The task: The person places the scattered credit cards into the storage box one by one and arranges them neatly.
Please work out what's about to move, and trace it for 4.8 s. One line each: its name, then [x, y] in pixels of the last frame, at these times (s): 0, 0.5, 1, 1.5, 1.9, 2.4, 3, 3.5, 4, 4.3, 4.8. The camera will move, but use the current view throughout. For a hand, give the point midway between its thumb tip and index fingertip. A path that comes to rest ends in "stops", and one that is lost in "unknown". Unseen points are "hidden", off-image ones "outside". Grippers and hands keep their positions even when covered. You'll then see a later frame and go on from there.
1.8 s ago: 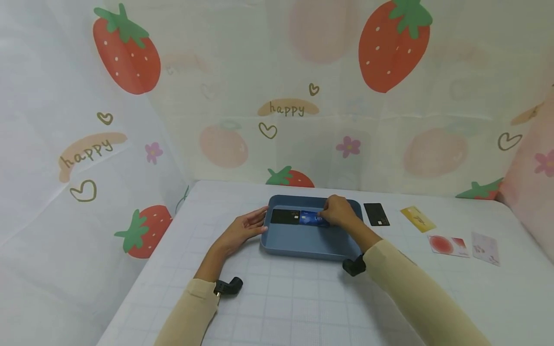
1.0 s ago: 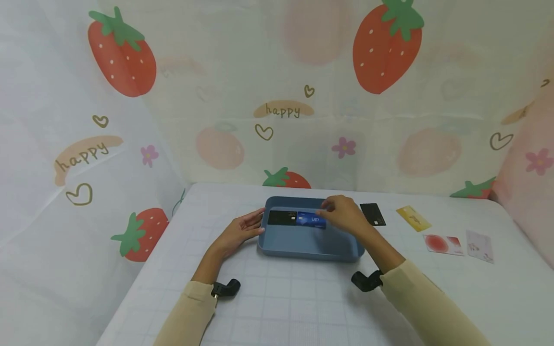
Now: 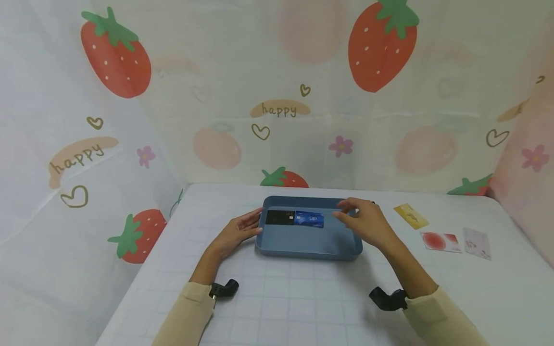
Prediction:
right hand: [328, 208] [349, 209] [374, 210] [395, 211] [406, 214] [421, 216] [433, 224] [432, 227] [428, 239] stops

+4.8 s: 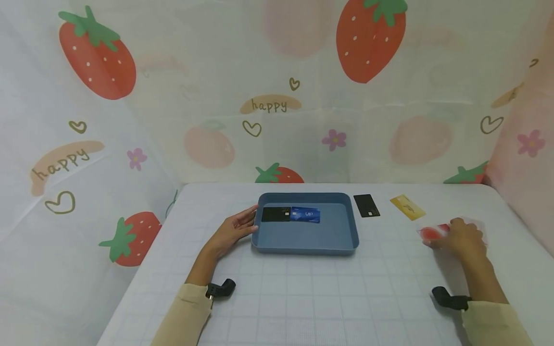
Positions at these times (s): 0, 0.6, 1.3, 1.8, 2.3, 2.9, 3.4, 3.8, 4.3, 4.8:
white card with red circle: [435, 234] [435, 235] [437, 237] [439, 240] [435, 235] [433, 228] [413, 223] [397, 219] [380, 221] [378, 221]
right hand: [428, 231] [426, 229] [434, 230] [441, 227] [439, 222] [431, 216] [411, 208] [396, 206] [379, 210] [375, 210]

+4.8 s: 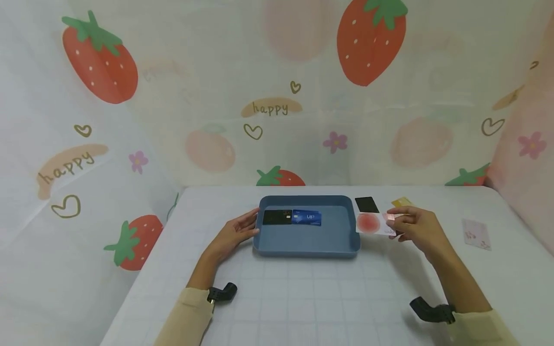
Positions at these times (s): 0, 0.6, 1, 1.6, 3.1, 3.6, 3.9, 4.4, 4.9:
white card with red circle: [376, 224] [360, 222] [353, 217] [341, 211] [323, 212] stops
right hand: [376, 212] [361, 210] [354, 206] [343, 201] [325, 204] stops

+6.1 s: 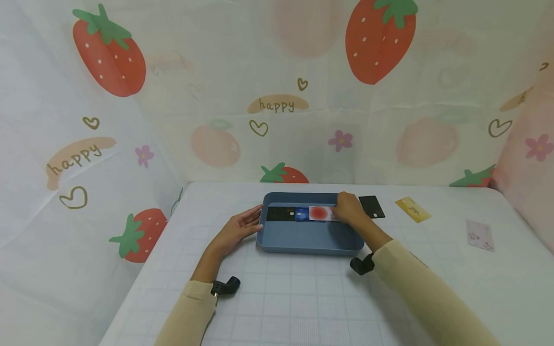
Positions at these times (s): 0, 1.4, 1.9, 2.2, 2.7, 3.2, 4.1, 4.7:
right hand: [328, 206] [345, 200] [362, 201] [373, 199] [388, 196] [404, 195] [431, 202] [451, 208]

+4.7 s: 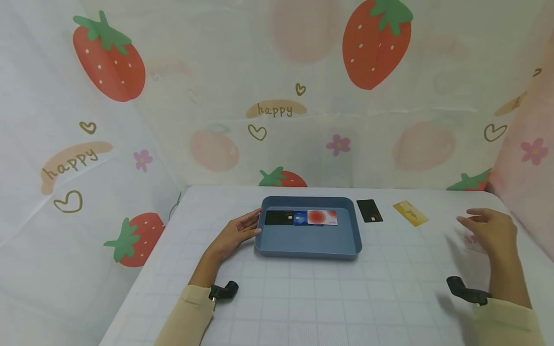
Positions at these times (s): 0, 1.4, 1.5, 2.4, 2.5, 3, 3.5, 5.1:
right hand: [448, 211] [478, 230] [476, 232] [464, 238] stops

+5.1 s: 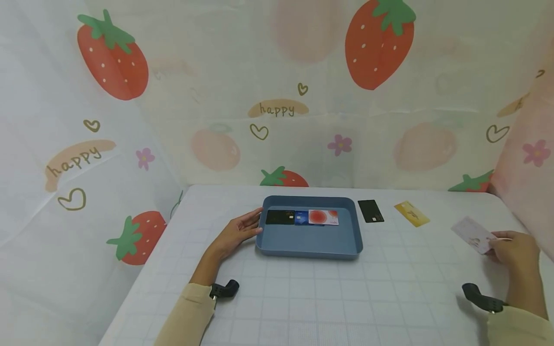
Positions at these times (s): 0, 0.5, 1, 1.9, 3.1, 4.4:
pale pink patterned card: hidden [470, 231] [459, 224] [440, 218] [418, 213] [384, 213]

